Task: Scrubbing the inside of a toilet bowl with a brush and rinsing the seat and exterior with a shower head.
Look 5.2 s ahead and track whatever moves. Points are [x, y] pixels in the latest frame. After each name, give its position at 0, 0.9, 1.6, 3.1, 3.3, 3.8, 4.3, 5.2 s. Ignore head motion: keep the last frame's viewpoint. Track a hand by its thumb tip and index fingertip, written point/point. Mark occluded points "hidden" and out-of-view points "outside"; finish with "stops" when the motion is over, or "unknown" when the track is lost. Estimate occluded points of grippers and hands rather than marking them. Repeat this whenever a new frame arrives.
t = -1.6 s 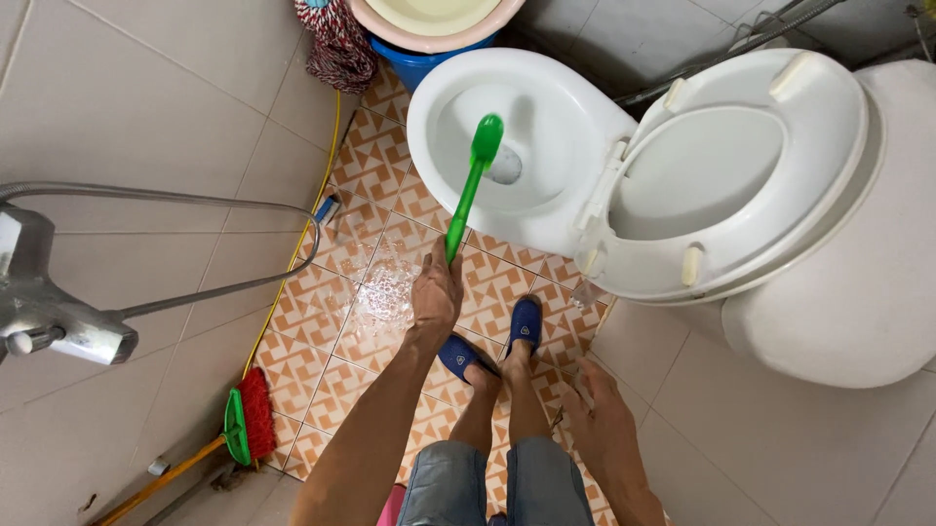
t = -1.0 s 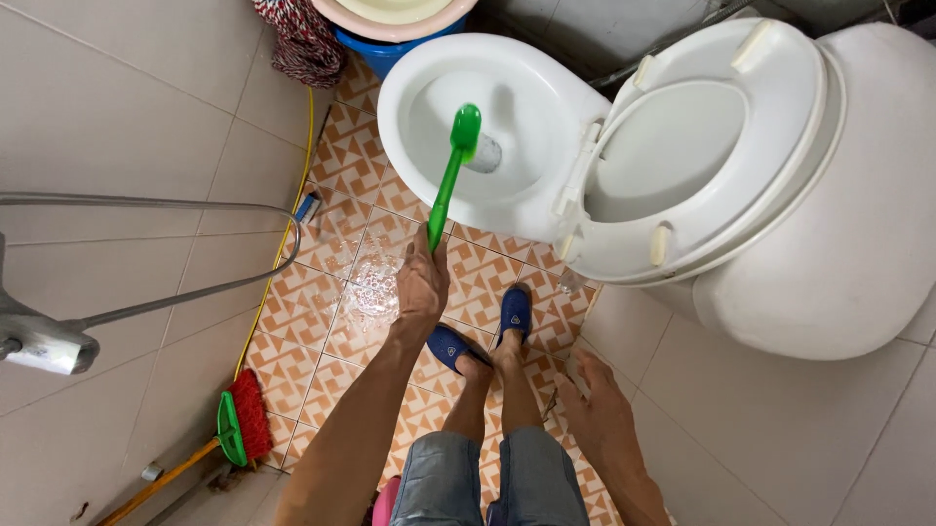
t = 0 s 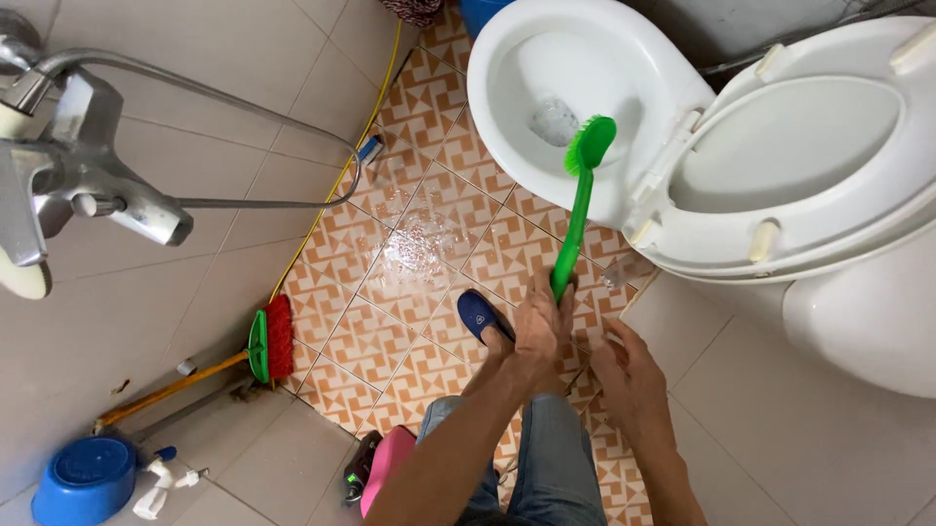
green toilet brush: [579, 212] [491, 298] [466, 266] [476, 307] [467, 275] [450, 295] [490, 334] [571, 213]
left hand: [570, 289]/[553, 276] [538, 410]/[500, 370] [438, 367]/[427, 362] [469, 338]/[470, 329] [473, 336]/[473, 328] [418, 378]/[415, 368] [382, 441]/[381, 424] [354, 386]/[353, 371]
right hand: [594, 346]/[609, 328] [521, 348]/[531, 350] [476, 300]/[483, 292] [497, 343]/[504, 338] [483, 312]/[490, 308] [466, 332]/[471, 328] [523, 400]/[508, 398] [575, 296]/[582, 279]

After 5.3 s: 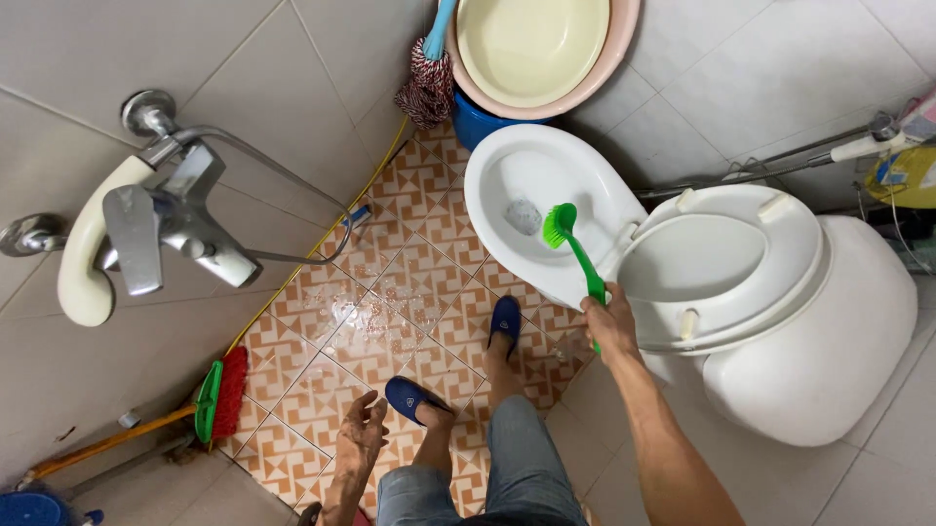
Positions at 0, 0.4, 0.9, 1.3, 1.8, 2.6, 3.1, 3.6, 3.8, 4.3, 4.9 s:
green toilet brush: [582, 260] [563, 238] [566, 208] [537, 228] [549, 225] [551, 224] [573, 217] [525, 179] [546, 223] [537, 172] [523, 196]
left hand: [382, 401]/[374, 395] [438, 383]/[433, 383] [470, 365]/[463, 364] [457, 376]/[449, 376] [462, 359]/[460, 362] [467, 337]/[461, 339] [466, 343]/[458, 344] [469, 372]/[461, 358] [471, 360]/[469, 365] [462, 379]/[456, 380] [475, 328]/[467, 330]
right hand: [584, 302]/[597, 287] [569, 260]/[580, 247] [588, 222]/[579, 208] [557, 251]/[558, 231] [563, 243]/[564, 225] [580, 241]/[569, 224] [605, 228]/[589, 212] [534, 198]/[533, 199] [564, 243]/[565, 229] [554, 180]/[559, 185] [530, 226]/[529, 219]

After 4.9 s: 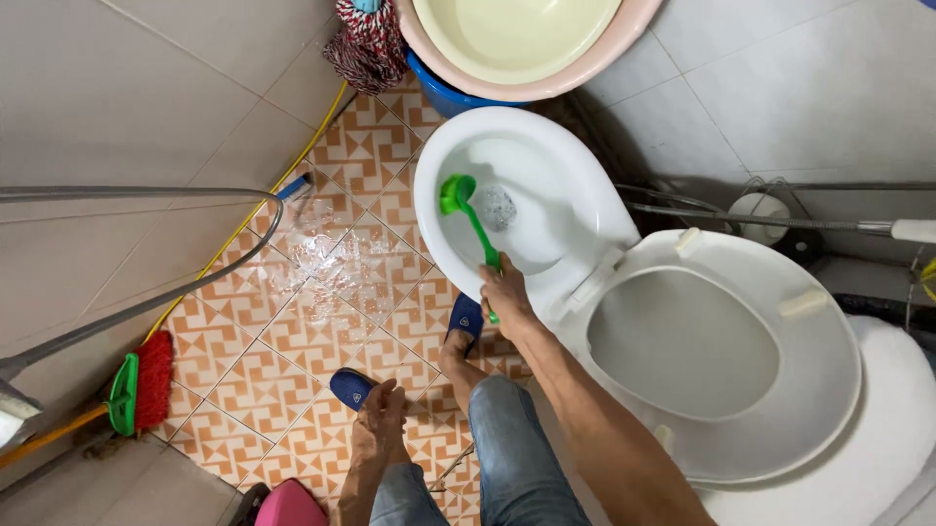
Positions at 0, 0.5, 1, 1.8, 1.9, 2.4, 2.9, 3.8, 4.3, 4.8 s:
green toilet brush: [480, 234] [536, 283] [510, 282] [510, 288] [512, 290] [534, 308] [551, 311] [540, 311] [521, 299] [509, 294]
left hand: [399, 391]/[395, 383] [405, 406]/[402, 397] [508, 330]/[512, 326] [523, 323]/[520, 343] [521, 324]/[529, 350] [538, 334]/[546, 358] [547, 343]/[550, 360] [537, 333]/[530, 351] [519, 323]/[524, 344] [502, 329]/[512, 353]
right hand: [482, 279]/[484, 263] [544, 318]/[548, 311] [518, 328]/[520, 323] [516, 341]/[524, 330] [514, 345]/[522, 338] [522, 357]/[539, 339] [539, 359]/[536, 363] [521, 356]/[538, 344] [499, 356]/[531, 336] [484, 362]/[511, 339]

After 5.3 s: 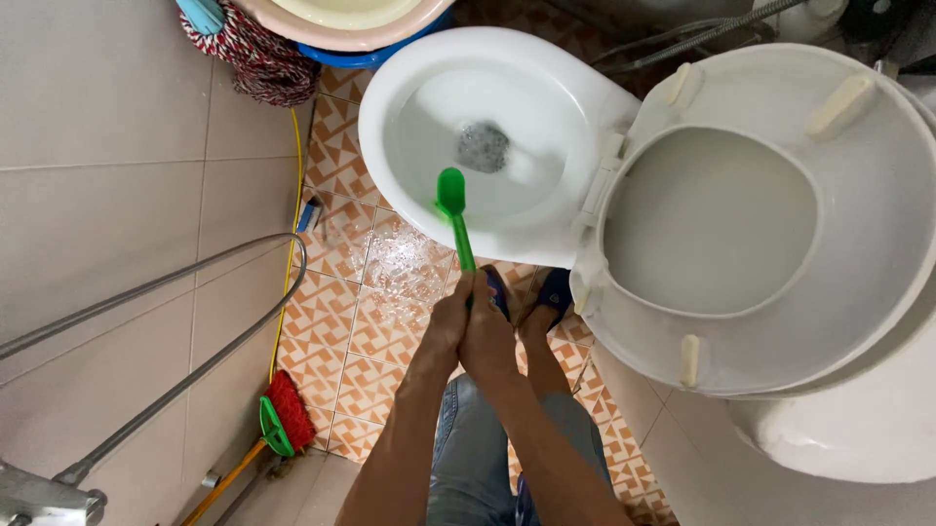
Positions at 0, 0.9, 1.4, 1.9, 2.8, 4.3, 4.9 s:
green toilet brush: [461, 235] [475, 227] [476, 223] [489, 229] [562, 283] [544, 295] [548, 271]
left hand: [470, 272]/[494, 296] [483, 266]/[508, 291] [481, 255]/[509, 278] [500, 259]/[518, 282] [562, 332]/[563, 335] [557, 347]/[546, 333] [546, 332]/[534, 308]
right hand: [468, 317]/[490, 271] [484, 307]/[504, 269] [491, 298]/[503, 270] [495, 299]/[519, 259] [557, 375]/[565, 353] [535, 366]/[554, 354] [509, 355]/[542, 330]

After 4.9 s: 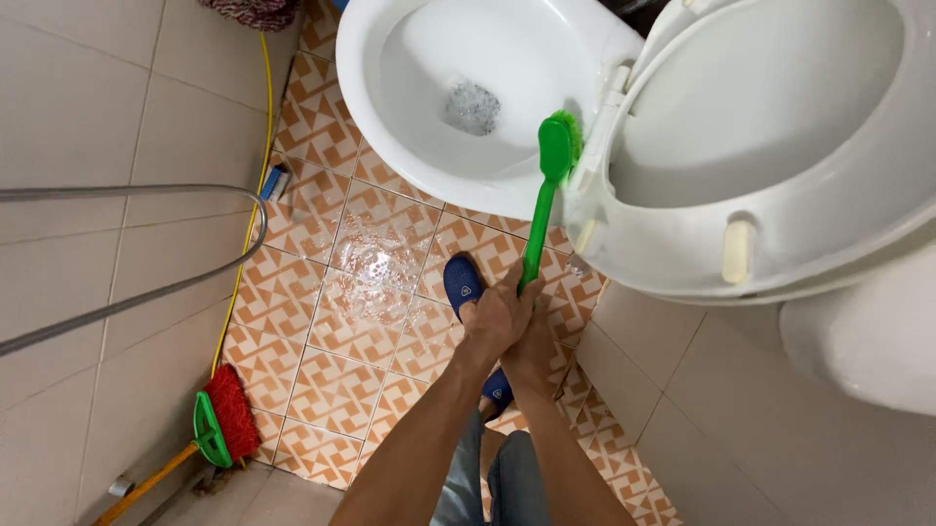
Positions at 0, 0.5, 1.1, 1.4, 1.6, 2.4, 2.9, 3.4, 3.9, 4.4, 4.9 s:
green toilet brush: [543, 212] [606, 76] [588, 132] [593, 95] [570, 162] [721, 437] [710, 483] outside outside outside outside
left hand: [538, 282]/[524, 259] [590, 140]/[575, 123] [571, 185]/[563, 166] [581, 166]/[565, 153] [567, 218]/[553, 197] outside/[719, 524] outside outside outside outside outside
right hand: [492, 316]/[533, 289] [508, 256]/[516, 247] [502, 247]/[524, 236] [530, 216]/[548, 199] [512, 273]/[548, 249] outside outside outside outside outside unknown

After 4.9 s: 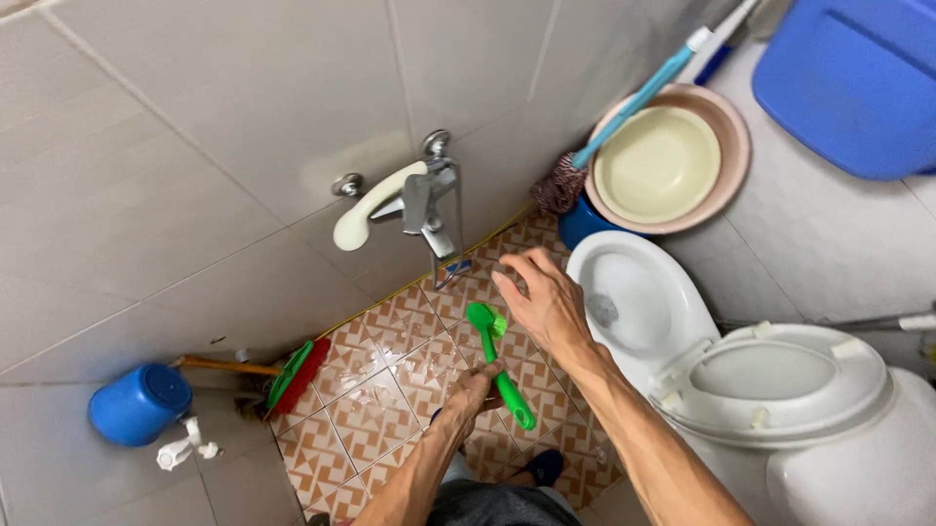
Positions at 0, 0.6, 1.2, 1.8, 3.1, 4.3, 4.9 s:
green toilet brush: [493, 361] [401, 400] [426, 376] [419, 300] [436, 359] stops
cream handheld shower head: [374, 202] [366, 214] [599, 284] [603, 382] [661, 448] [690, 348] [862, 476]
left hand: [499, 361]/[504, 378] [374, 398]/[385, 405] [419, 383]/[417, 391] [432, 289]/[430, 281] [703, 376]/[703, 378] [642, 368]/[636, 359] [748, 438]/[741, 429]
right hand: [497, 279]/[505, 263] [377, 208]/[374, 206] [585, 313]/[600, 304] [598, 416]/[606, 415] [652, 459]/[665, 462] [693, 370]/[712, 373] [861, 468]/[868, 482]

